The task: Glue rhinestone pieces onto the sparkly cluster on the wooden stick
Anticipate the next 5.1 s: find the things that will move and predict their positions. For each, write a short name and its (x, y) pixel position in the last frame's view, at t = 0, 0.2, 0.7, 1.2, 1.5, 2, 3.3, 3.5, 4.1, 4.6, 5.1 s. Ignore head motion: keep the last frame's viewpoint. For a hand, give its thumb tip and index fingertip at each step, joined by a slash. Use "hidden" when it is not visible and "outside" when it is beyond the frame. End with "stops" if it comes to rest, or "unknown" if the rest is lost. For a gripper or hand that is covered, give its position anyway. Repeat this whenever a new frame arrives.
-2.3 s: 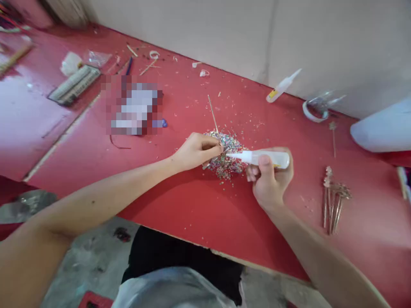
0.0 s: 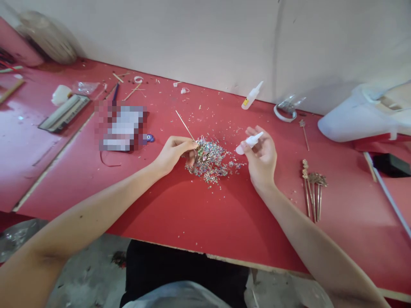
thin gold stick with sparkly rhinestone ornament: (193, 139) (194, 139) (199, 144) (201, 147) (193, 140) (183, 130) (185, 129) (186, 129) (189, 132) (189, 132) (180, 127)
metal tweezers: hidden hidden (209, 156) (215, 157) (218, 153) (223, 154) (219, 172) (220, 171) (223, 173) (209, 219) (224, 165)
left hand: (199, 145)/(195, 157) (199, 146)/(195, 156) (207, 153)/(207, 163) (210, 159)/(212, 166) (202, 150)/(205, 158) (190, 137)/(194, 142) (192, 139)/(191, 148) (192, 140)/(191, 149) (195, 143)/(190, 154) (195, 144)/(191, 154) (187, 134)/(187, 144)
right hand: (242, 144)/(255, 128) (264, 149)/(275, 136) (214, 171)/(215, 176) (216, 172)/(216, 169) (224, 165)/(223, 160) (226, 167)/(224, 161) (218, 176)/(219, 175) (220, 174)/(222, 175) (222, 177)/(225, 177) (211, 218)/(211, 216) (223, 168)/(224, 167)

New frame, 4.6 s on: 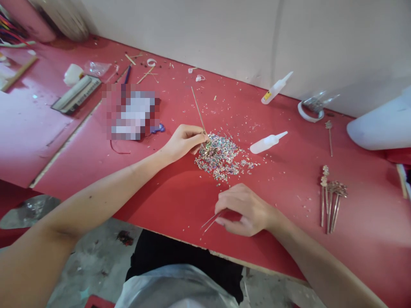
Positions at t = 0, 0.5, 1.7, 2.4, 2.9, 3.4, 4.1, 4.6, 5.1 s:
thin gold stick with sparkly rhinestone ornament: (203, 125) (194, 118) stops
metal tweezers: (216, 217) (236, 163) (234, 158) (227, 162) (228, 159) (232, 158) (232, 161) (239, 158) (231, 161)
left hand: (208, 138)/(202, 148) (200, 127)/(198, 138) (201, 128)/(199, 140) (203, 128)/(198, 142) (203, 129)/(199, 141) (204, 130)/(200, 142) stops
right hand: (218, 217)/(218, 215) (235, 166)/(236, 165) (234, 162)/(234, 160) (226, 165)/(227, 164) (230, 163)/(230, 163) (233, 161)/(233, 162) (234, 164)/(234, 163) (239, 162)/(238, 162) (234, 163)/(233, 162)

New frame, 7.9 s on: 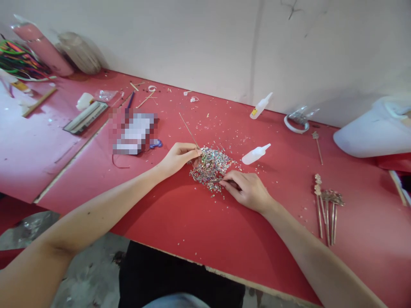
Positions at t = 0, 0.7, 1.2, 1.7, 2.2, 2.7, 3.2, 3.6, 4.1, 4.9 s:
thin gold stick with sparkly rhinestone ornament: (195, 142) (195, 141) (197, 144) (203, 154) (192, 140) stops
metal tweezers: (222, 180) (223, 178) (227, 174) (228, 173) (230, 174) (227, 173) (217, 178) (217, 179) (224, 175) (223, 184)
left hand: (203, 151)/(199, 163) (203, 151)/(199, 164) (203, 155)/(201, 165) (209, 169)/(208, 177) (201, 150)/(201, 159) (199, 145)/(198, 155) (201, 147)/(199, 158) stops
right hand: (222, 182)/(225, 184) (223, 180)/(227, 181) (225, 178)/(227, 176) (227, 176)/(227, 173) (228, 175)/(231, 177) (225, 174)/(229, 177) (217, 181)/(220, 183) (217, 182)/(219, 185) (224, 176)/(227, 179) (223, 186)/(225, 187)

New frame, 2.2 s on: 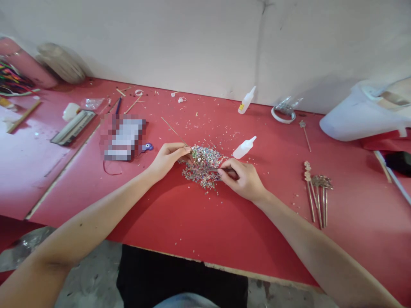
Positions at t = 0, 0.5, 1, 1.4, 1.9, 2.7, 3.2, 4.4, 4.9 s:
thin gold stick with sparkly rhinestone ornament: (181, 140) (178, 138) (180, 139) (181, 139) (180, 139) (181, 140) (181, 140) (188, 146) (190, 148)
metal tweezers: (222, 169) (219, 169) (210, 175) (210, 176) (217, 171) (216, 180) (215, 179) (221, 169) (219, 170)
left hand: (191, 149)/(192, 158) (188, 144)/(188, 154) (190, 146)/(190, 157) (191, 146)/(190, 157) (190, 147)/(190, 158) (190, 147)/(191, 157) (190, 147)/(190, 157) (197, 158)/(193, 170) (201, 161)/(195, 174)
right hand: (220, 171)/(224, 173) (217, 170)/(221, 173) (210, 178)/(213, 179) (210, 179)/(213, 181) (217, 173)/(220, 175) (216, 182)/(218, 183) (215, 182)/(217, 182) (222, 170)/(223, 171) (220, 171)/(220, 172)

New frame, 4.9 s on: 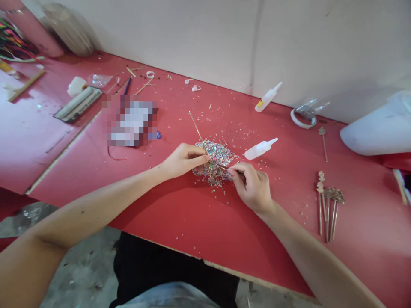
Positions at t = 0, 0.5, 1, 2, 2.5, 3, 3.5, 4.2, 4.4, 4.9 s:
thin gold stick with sparkly rhinestone ornament: (202, 142) (202, 141) (194, 129) (191, 128) (191, 128) (198, 141) stops
metal tweezers: (229, 169) (228, 168) (245, 161) (225, 179) (225, 179) (238, 168) (233, 169) stops
left hand: (212, 158)/(204, 170) (211, 158)/(204, 170) (204, 143)/(201, 155) (202, 139)/(201, 151) (202, 140)/(201, 152) (211, 153)/(205, 166) (212, 157)/(204, 169) stops
right hand: (231, 170)/(231, 171) (231, 171)/(231, 171) (245, 163)/(245, 165) (223, 182)/(226, 184) (223, 181)/(226, 184) (240, 170)/(240, 173) (233, 170)/(235, 173) stops

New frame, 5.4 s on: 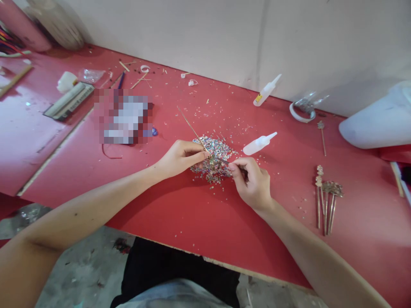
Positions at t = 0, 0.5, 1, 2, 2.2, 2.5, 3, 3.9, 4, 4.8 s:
thin gold stick with sparkly rhinestone ornament: (198, 139) (198, 138) (199, 138) (195, 137) (195, 139) (203, 149) (207, 172) (200, 167) (198, 159) (204, 186)
metal tweezers: (230, 164) (230, 164) (230, 165) (245, 158) (238, 166) (237, 166) (242, 165) (242, 159) (232, 165) (198, 226)
left hand: (210, 154)/(202, 166) (210, 154)/(202, 167) (210, 154)/(202, 167) (211, 153)/(203, 167) (211, 153)/(205, 168) (214, 158)/(207, 172) (213, 172)/(219, 179) (214, 154)/(211, 157) (206, 142)/(204, 144) (217, 170)/(227, 166)
right hand: (231, 166)/(233, 169) (231, 166)/(234, 170) (232, 166)/(234, 169) (239, 159)/(235, 159) (228, 165)/(227, 170) (227, 166)/(227, 172) (238, 163)/(240, 175) (247, 164)/(239, 165) (237, 167)/(231, 171) (201, 235)/(200, 230)

